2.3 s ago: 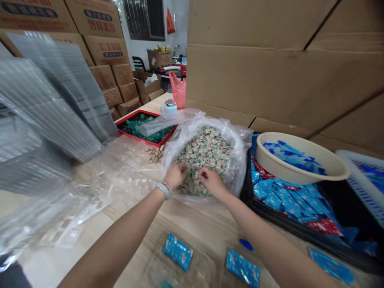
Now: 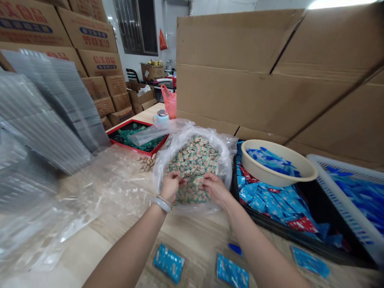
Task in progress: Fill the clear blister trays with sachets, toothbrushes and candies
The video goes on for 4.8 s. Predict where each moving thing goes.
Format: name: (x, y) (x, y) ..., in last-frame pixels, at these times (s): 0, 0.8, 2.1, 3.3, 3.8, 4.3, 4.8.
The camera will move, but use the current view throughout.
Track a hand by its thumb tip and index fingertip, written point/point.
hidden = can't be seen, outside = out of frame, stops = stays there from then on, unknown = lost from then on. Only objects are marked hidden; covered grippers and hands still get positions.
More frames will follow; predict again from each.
right hand: (200, 181)/(204, 180) (206, 179)/(210, 178) (206, 198)/(200, 195) (212, 199)/(206, 196) (201, 196)/(197, 193) (199, 197)/(196, 192) (203, 195)/(198, 193)

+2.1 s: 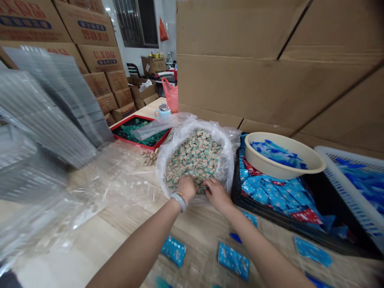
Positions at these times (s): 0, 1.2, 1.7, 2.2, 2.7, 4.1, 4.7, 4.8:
left hand: (194, 186)/(195, 184) (204, 184)/(209, 182) (193, 186)/(198, 185) (193, 187)/(198, 185) (186, 182)/(191, 181) (184, 185)/(187, 181) (190, 191)/(194, 190) (190, 190)/(193, 189)
right hand: (208, 190)/(202, 187) (214, 191)/(209, 188) (204, 188)/(199, 185) (202, 189)/(198, 185) (205, 187)/(201, 185) (199, 188)/(192, 182) stops

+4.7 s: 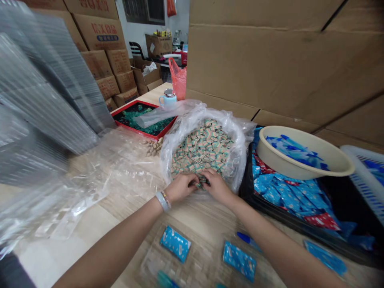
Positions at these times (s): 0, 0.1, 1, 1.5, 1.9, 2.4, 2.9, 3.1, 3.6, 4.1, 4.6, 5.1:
stack of beige-green candies: hidden hidden hidden hidden hidden hidden (197, 177) (183, 185) (162, 219) (201, 257) hidden hidden
stack of beige-green candies: hidden hidden hidden hidden hidden hidden (209, 177) (226, 181) outside outside outside outside
left hand: (195, 186)/(200, 185) (195, 185)/(199, 184) (205, 179)/(206, 178) (205, 182)/(208, 181) (203, 180)/(203, 179) (202, 183)/(208, 179) (201, 180)/(205, 177) (186, 195)/(189, 191) (164, 235)/(167, 227) (205, 278)/(209, 271) (209, 277)/(213, 272) outside/(211, 272)
right hand: (205, 183)/(198, 177) (204, 183)/(198, 178) (214, 176)/(213, 174) (210, 170)/(210, 169) (206, 171)/(206, 170) (208, 171)/(207, 170) (210, 178)/(207, 177) (223, 184)/(224, 181) outside outside outside outside

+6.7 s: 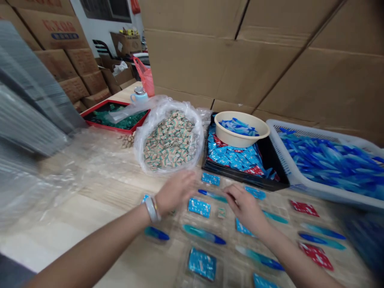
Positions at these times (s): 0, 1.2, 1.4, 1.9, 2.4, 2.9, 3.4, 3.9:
left hand: (195, 193)/(198, 176) (164, 159)/(169, 153) (168, 159)/(171, 151) (170, 158)/(175, 156) (166, 158)/(172, 155) (174, 154)/(178, 152) (175, 158)/(179, 157) (176, 158)/(180, 155)
right hand: (222, 193)/(219, 195) (175, 158)/(171, 157) (174, 158)/(171, 158) (177, 159)/(171, 155) (175, 158)/(174, 157) (178, 156)/(175, 154) (181, 159)/(176, 153) (182, 157)/(178, 155)

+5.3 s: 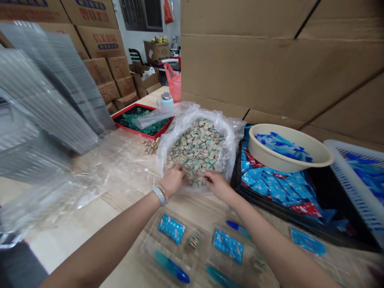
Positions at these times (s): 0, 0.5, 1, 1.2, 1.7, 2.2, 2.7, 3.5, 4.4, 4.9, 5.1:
left hand: (187, 180)/(186, 179) (188, 179)/(192, 179) (188, 182)/(190, 178) (188, 182)/(191, 182) (190, 178)/(194, 178) (198, 169)/(200, 166) (191, 172)/(193, 168) (192, 182)/(196, 181) (193, 181)/(197, 182) (195, 178)/(199, 178) (197, 179)/(200, 180)
right hand: (204, 180)/(199, 179) (199, 183)/(195, 183) (198, 187)/(194, 184) (200, 188)/(196, 186) (203, 188)/(197, 184) (203, 172)/(204, 170) (207, 173)/(207, 172) (206, 182)/(200, 178) (210, 186)/(202, 182) stops

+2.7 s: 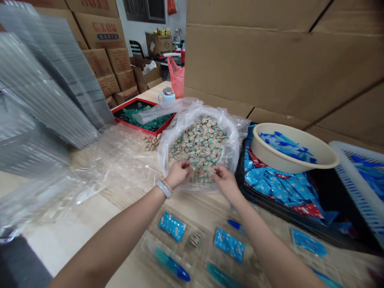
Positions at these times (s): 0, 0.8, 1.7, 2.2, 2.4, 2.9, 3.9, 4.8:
left hand: (193, 170)/(194, 166) (194, 181)/(197, 180) (195, 180)/(199, 181) (197, 177)/(200, 177) (198, 177)/(202, 179) (198, 180)/(203, 176) (203, 189)/(209, 189) (198, 181)/(202, 176)
right hand: (209, 172)/(209, 171) (208, 180)/(202, 177) (212, 185)/(204, 180) (211, 185)/(205, 181) (212, 185)/(206, 179) (210, 185)/(204, 179) (209, 184)/(203, 177) (208, 184)/(204, 180)

